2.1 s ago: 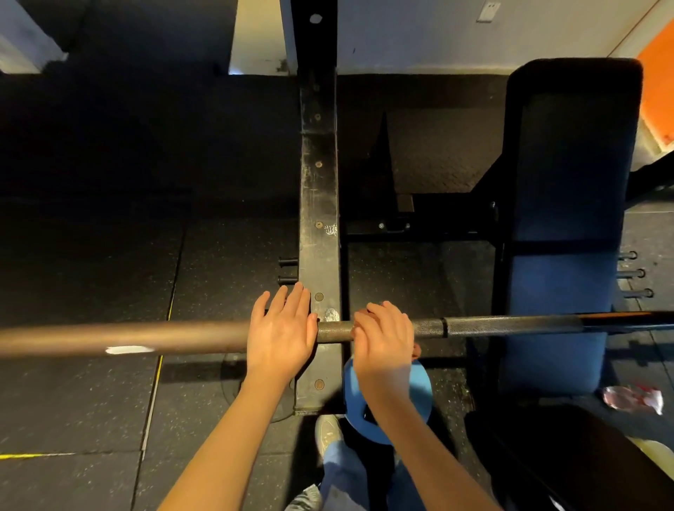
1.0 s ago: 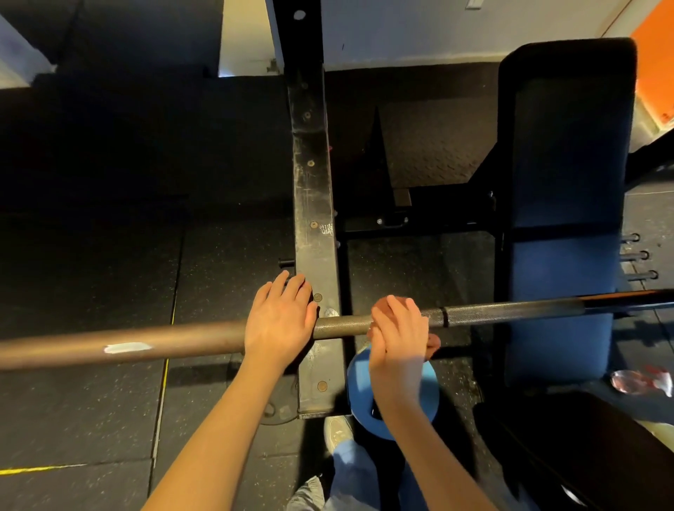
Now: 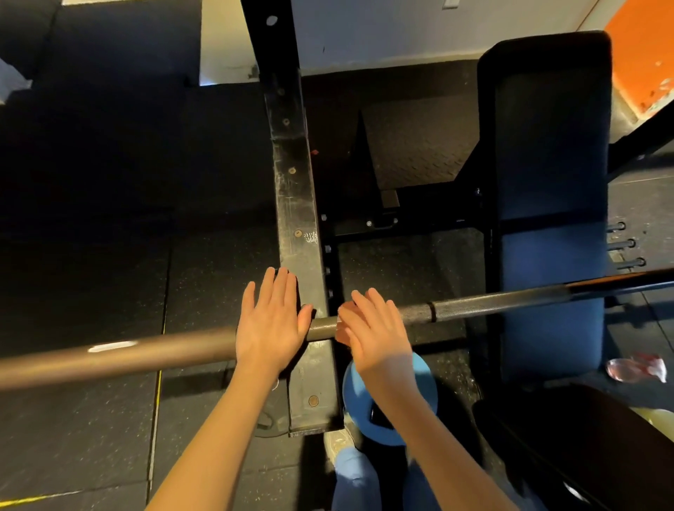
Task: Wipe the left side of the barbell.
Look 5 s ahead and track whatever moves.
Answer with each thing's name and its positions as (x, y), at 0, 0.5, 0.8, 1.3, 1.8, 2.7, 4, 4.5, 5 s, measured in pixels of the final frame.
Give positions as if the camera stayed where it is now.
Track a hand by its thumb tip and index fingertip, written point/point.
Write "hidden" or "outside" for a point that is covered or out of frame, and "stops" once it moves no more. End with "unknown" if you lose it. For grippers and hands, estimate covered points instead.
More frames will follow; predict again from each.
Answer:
reddish-brown cloth: (356, 321) (373, 338) (361, 322) (397, 335) (414, 342) (382, 339) (387, 348) (403, 363) (403, 369)
steel barbell: (324, 329) (330, 326) (328, 327) (332, 330) (333, 332) (333, 334) (322, 353) (324, 359) (332, 366)
left hand: (308, 300)/(289, 275) (308, 299)/(293, 271) (304, 300)/(290, 275) (305, 308)/(290, 288) (302, 311)/(286, 299) (302, 319)/(284, 306) (279, 351)/(262, 331) (290, 366)/(267, 341) (319, 388)/(287, 363)
right hand: (351, 324)/(346, 315) (378, 329)/(369, 314) (355, 327)/(347, 314) (406, 320)/(406, 314) (367, 327)/(367, 320) (371, 333)/(375, 333) (355, 357)/(352, 337) (342, 366)/(342, 338) (349, 378)/(336, 347)

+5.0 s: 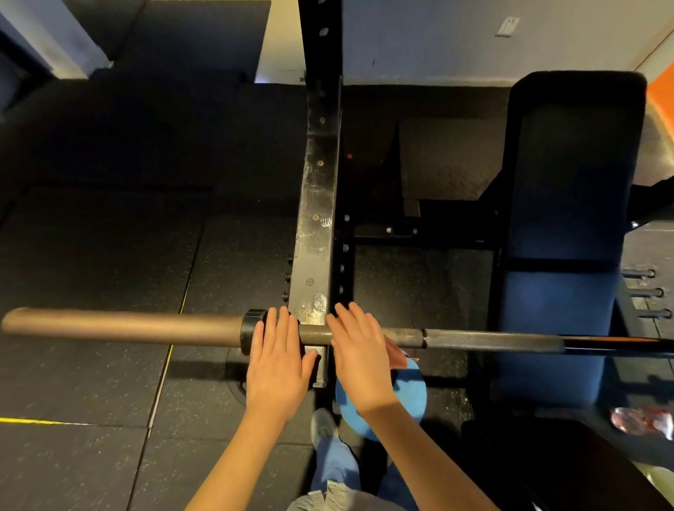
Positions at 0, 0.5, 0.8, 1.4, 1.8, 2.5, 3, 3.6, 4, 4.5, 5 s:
reddish-brown cloth: (388, 350) (377, 352) (436, 371) (380, 364) (355, 368) (383, 376) (359, 372) (319, 370) (338, 362) (338, 357) (340, 356)
steel barbell: (324, 335) (329, 342) (333, 345) (334, 348) (328, 352) (309, 361) (294, 363) (297, 363) (306, 360) (302, 355) (284, 353)
left hand: (310, 349)/(286, 326) (319, 353)/(301, 332) (322, 364)/(302, 335) (321, 369)/(300, 333) (317, 375)/(299, 350) (275, 375)/(258, 347) (267, 386)/(256, 350) (263, 378)/(252, 343) (248, 368)/(234, 334) (242, 350)/(239, 317) (240, 341)/(247, 311)
right hand: (338, 350)/(331, 319) (354, 350)/(349, 331) (383, 359)/(376, 337) (379, 355)/(379, 345) (348, 361)/(342, 339) (327, 368)/(327, 336) (310, 370)/(305, 341) (306, 343)/(308, 332) (275, 361)/(278, 344) (279, 378)/(275, 350) (291, 361)/(285, 345)

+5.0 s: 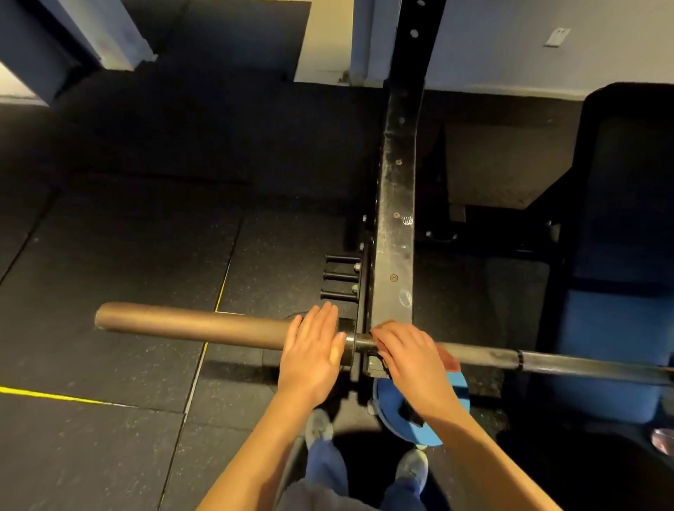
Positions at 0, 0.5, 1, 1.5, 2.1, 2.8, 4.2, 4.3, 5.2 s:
reddish-brown cloth: (432, 353) (372, 342) (367, 334) (365, 324) (353, 317) (357, 310) (350, 322) (350, 325) (318, 327)
steel barbell: (379, 346) (385, 345) (389, 343) (385, 330) (390, 317) (393, 303) (387, 323) (386, 326) (382, 337)
left hand: (342, 331)/(335, 302) (317, 342)/(313, 317) (318, 336)/(314, 313) (315, 321)/(307, 299) (318, 291)/(311, 264) (318, 286)/(312, 258) (307, 304)/(306, 279) (306, 314)/(304, 286) (294, 333)/(297, 299)
right hand: (380, 354)/(373, 338) (330, 312)/(338, 293) (336, 308)/(330, 305) (340, 299)/(338, 290) (332, 320)/(343, 295) (337, 297)/(342, 274) (330, 329)/(340, 291) (331, 348)/(341, 305) (323, 305)/(317, 291)

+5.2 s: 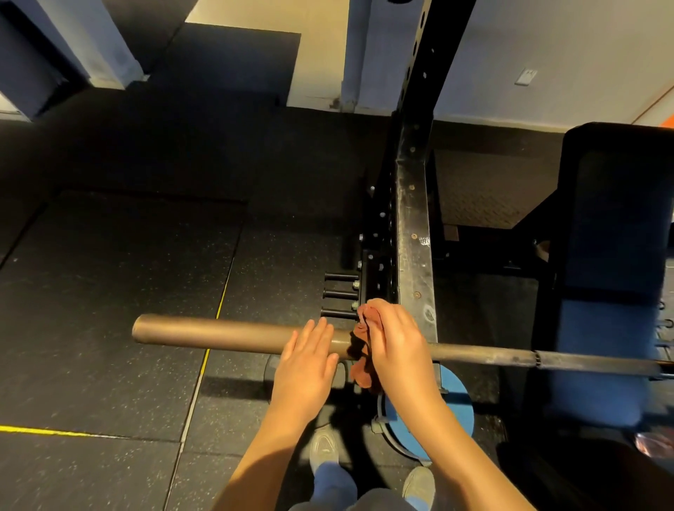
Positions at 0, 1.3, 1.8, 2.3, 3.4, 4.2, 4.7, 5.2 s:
reddish-brown cloth: (366, 342) (332, 357) (310, 364) (307, 355) (294, 372) (291, 369) (295, 353) (260, 373)
steel barbell: (419, 351) (400, 372) (399, 372) (401, 370) (393, 366) (396, 373) stops
left hand: (336, 349)/(331, 316) (252, 366)/(223, 330) (250, 370)/(229, 336) (248, 367)/(229, 334) (240, 365)/(234, 336) (230, 372)/(223, 339) (220, 375)/(210, 349) (218, 375)/(208, 350)
right hand: (370, 321)/(363, 309) (307, 356)/(314, 351) (281, 353)/(292, 332) (293, 360)/(301, 342) (304, 365)/(313, 340) (295, 364)/(299, 350) (276, 350)/(295, 338) (261, 344)/(276, 334)

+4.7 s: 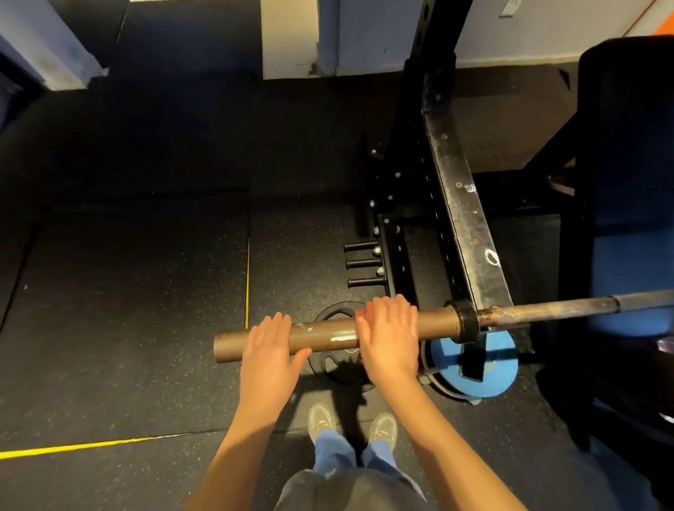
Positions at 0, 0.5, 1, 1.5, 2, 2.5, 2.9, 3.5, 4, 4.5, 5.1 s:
reddish-brown cloth: (377, 318) (348, 343) (344, 340) (349, 342) (343, 338) (309, 336) (304, 332) (345, 353) (376, 322) (377, 331) (431, 312)
left hand: (307, 353)/(290, 330) (307, 352)/(291, 331) (301, 355)/(291, 328) (288, 347)/(283, 320) (286, 353)/(281, 323) (281, 364)/(272, 331) (279, 357)/(273, 326) (279, 348)/(273, 321) (291, 345)/(289, 331) (354, 335)/(351, 306) (364, 331)/(362, 303)
right hand: (360, 318)/(370, 305) (344, 315)/(351, 304) (339, 353)/(340, 322) (346, 331)/(342, 311) (335, 324)/(342, 318) (302, 329)/(300, 317) (288, 327)/(292, 324) (350, 326)/(344, 319) (359, 324)/(355, 320) (381, 336)/(369, 319) (408, 338)/(404, 317)

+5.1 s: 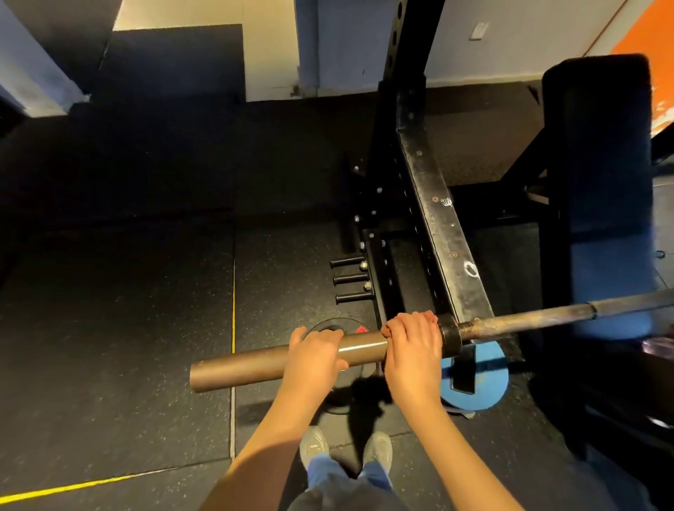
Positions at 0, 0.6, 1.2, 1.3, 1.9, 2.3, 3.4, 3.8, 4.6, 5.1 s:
reddish-brown cloth: (413, 327) (397, 345) (393, 332) (383, 337) (396, 342) (389, 355) (361, 366) (348, 364) (334, 361) (337, 359)
left hand: (346, 350)/(344, 321) (350, 353)/(345, 319) (343, 361)/(342, 331) (339, 385)/(341, 350) (341, 350)/(338, 323) (334, 373)/(332, 355) (320, 386)/(314, 356) (302, 362)/(296, 333) (293, 386)/(293, 352) (293, 357)/(290, 324)
right hand: (391, 355)/(386, 333) (396, 340)/(388, 329) (377, 344)/(380, 327) (381, 352)/(374, 332) (384, 336)/(391, 330) (387, 327)/(394, 331) (369, 348)/(360, 328) (353, 356)/(342, 328) (328, 357)/(320, 334) (336, 359)/(331, 332)

